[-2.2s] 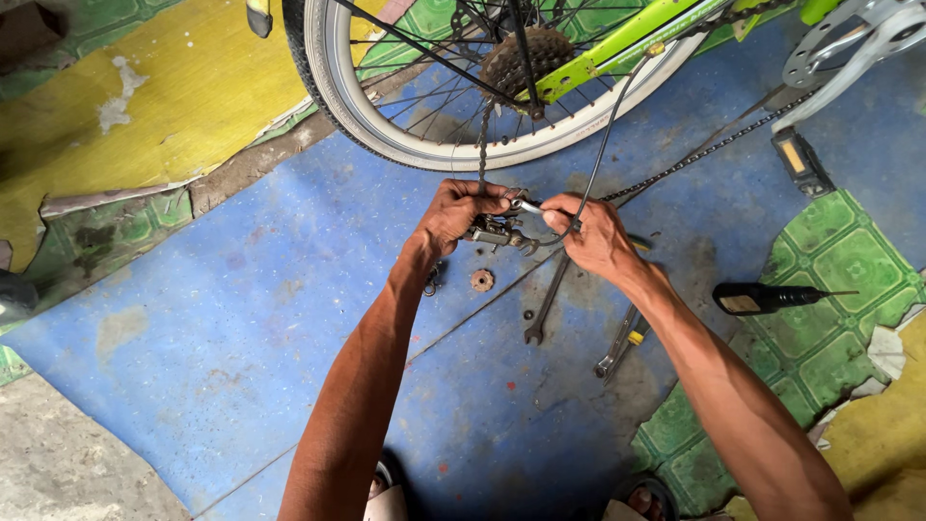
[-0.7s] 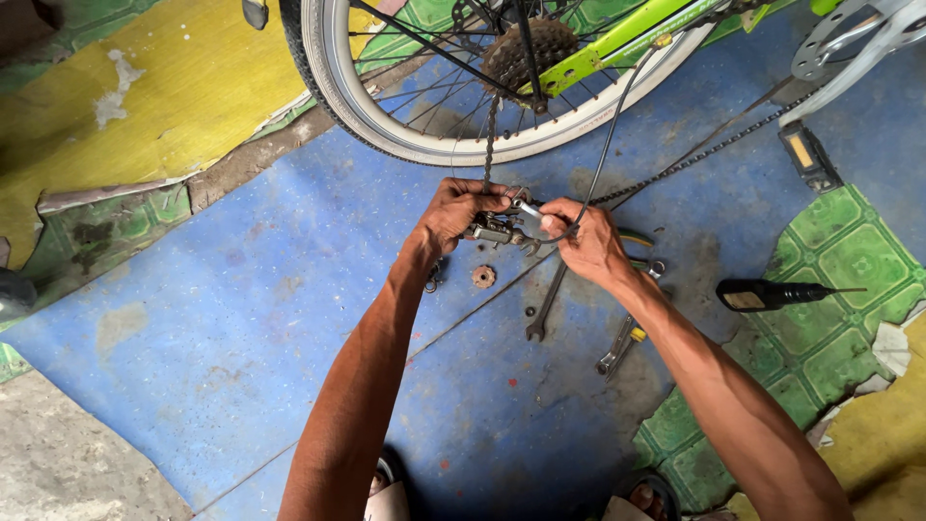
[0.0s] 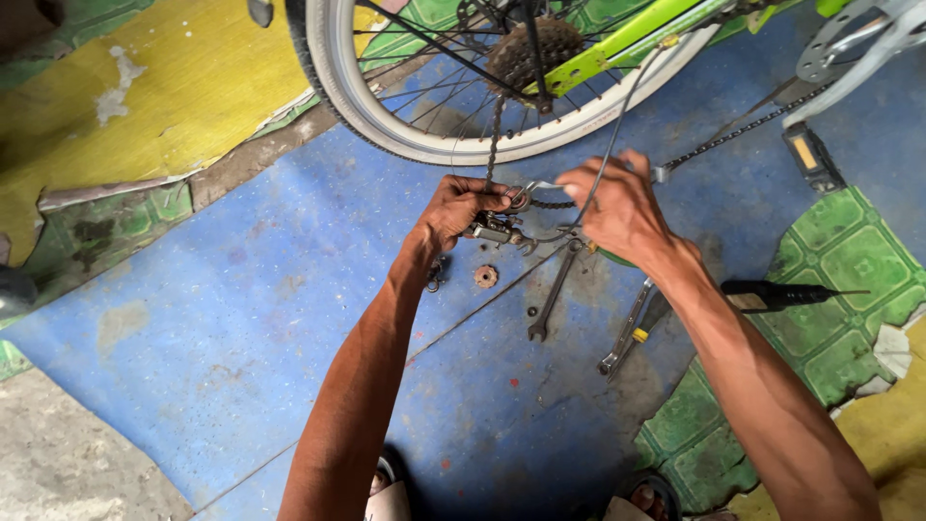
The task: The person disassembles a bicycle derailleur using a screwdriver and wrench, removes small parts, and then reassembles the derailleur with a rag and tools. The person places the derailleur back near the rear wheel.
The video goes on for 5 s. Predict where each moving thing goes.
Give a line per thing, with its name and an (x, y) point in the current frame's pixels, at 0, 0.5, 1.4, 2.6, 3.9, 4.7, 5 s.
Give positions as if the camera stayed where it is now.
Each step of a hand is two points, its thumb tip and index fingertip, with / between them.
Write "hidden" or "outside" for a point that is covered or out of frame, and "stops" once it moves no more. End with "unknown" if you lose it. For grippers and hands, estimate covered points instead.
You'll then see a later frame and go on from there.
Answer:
silver double-ended ring wrench: (595, 179) (572, 234) (574, 229) (590, 176) (592, 230) (601, 184) (587, 240)
bicycle chain: (668, 166) (639, 183) (640, 180) (651, 181) (641, 181) (656, 179) (642, 174)
right hand: (575, 190)/(562, 186) (548, 219)/(542, 216) (561, 217)/(550, 209) (580, 202)/(560, 192) (574, 221)/(561, 210) (579, 206)/(561, 196) (556, 221)/(556, 220)

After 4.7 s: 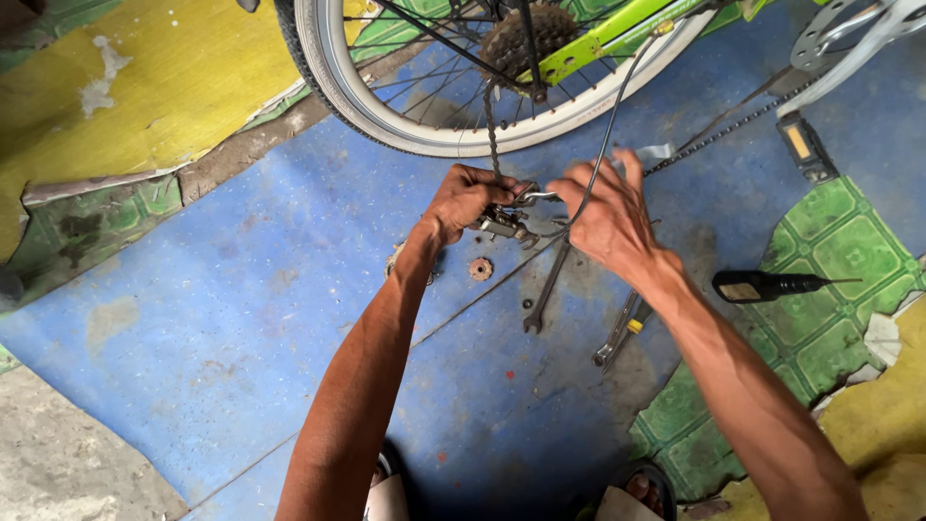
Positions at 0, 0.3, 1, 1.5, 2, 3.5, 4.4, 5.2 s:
metal rear derailleur: (502, 217) (508, 215) (511, 201) (515, 202) (513, 203) (508, 205) (507, 205) (500, 203)
silver double-ended ring wrench: (596, 175) (582, 232) (560, 224) (566, 220) (563, 222) (564, 213) stops
bicycle chain: (651, 169) (637, 164) (627, 154) (627, 158) stops
right hand: (574, 197)/(556, 187) (552, 213)/(551, 212) (541, 193)/(537, 197) (538, 199)/(547, 197) (534, 198)/(537, 197) (526, 195)/(533, 202) (527, 194)/(531, 200) (534, 197)/(537, 199)

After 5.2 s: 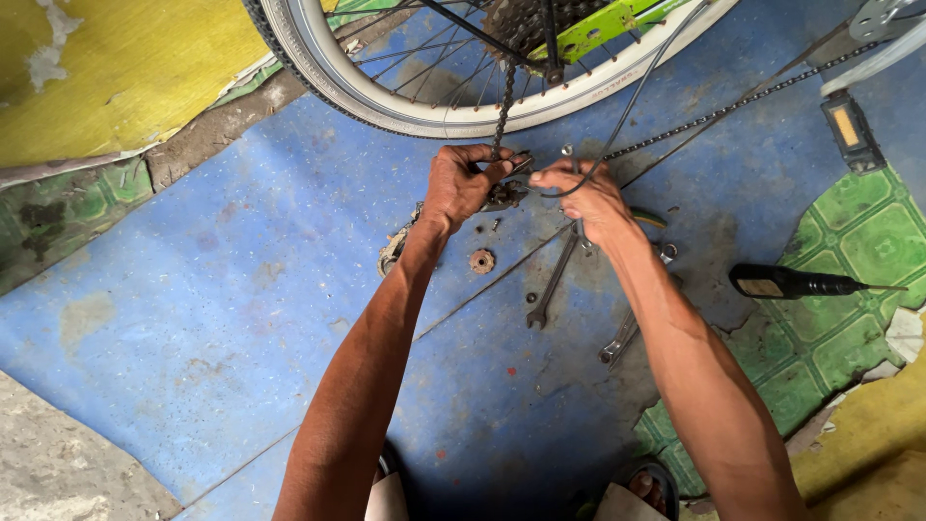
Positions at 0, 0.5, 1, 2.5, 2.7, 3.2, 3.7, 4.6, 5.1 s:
metal rear derailleur: (503, 188) (486, 188) (491, 195) (484, 188) (483, 186) (466, 173) (473, 183) stops
silver double-ended ring wrench: (577, 198) (577, 203) (580, 197) (589, 207) (590, 237) (601, 248) (590, 260) stops
bicycle chain: (639, 145) (632, 140) (639, 149) (635, 138) (631, 140) (620, 125) (627, 135) (617, 131) (613, 136)
left hand: (511, 167)/(512, 154) (494, 164)/(496, 151) (502, 172)/(503, 159) (493, 168)/(495, 154) (490, 166)/(492, 153) (472, 151)/(474, 134) (481, 162)/(485, 147) stops
right hand: (541, 181)/(544, 183) (535, 188)/(546, 195) (525, 175)/(529, 161) (557, 170)/(561, 165) (547, 212)/(551, 213) (573, 228)/(580, 218) (519, 257)/(515, 241) (521, 203)/(514, 185) (525, 182)/(521, 176)

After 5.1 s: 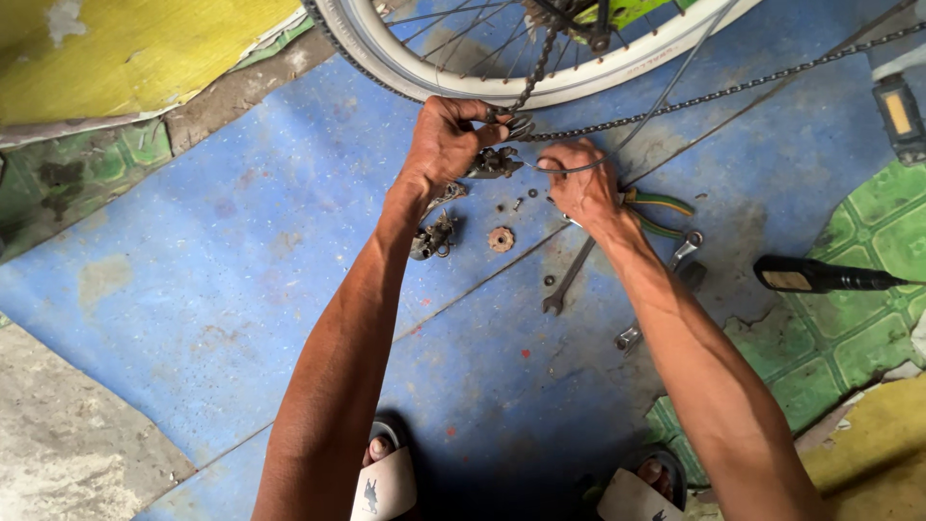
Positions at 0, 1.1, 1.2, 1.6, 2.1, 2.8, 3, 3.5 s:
metal rear derailleur: (493, 156) (503, 169) (505, 170) (505, 170) (503, 171) (503, 171) (507, 172) (506, 164)
bicycle chain: (645, 116) (659, 128) (660, 129) (660, 127) (663, 128) (666, 128) (669, 128) (672, 117)
left hand: (504, 134)/(508, 122) (515, 146)/(506, 150) (511, 150)/(512, 147) (514, 149)/(516, 145) (512, 151)/(517, 138) (514, 151)/(518, 138) (513, 153)/(519, 141) (499, 101)/(511, 115)
right hand: (547, 163)/(544, 156) (516, 247)/(515, 224) (508, 251)/(510, 222) (503, 250)/(501, 238) (510, 245)/(499, 236) (543, 211)/(540, 197) (575, 165)/(584, 149) (555, 153)/(549, 137)

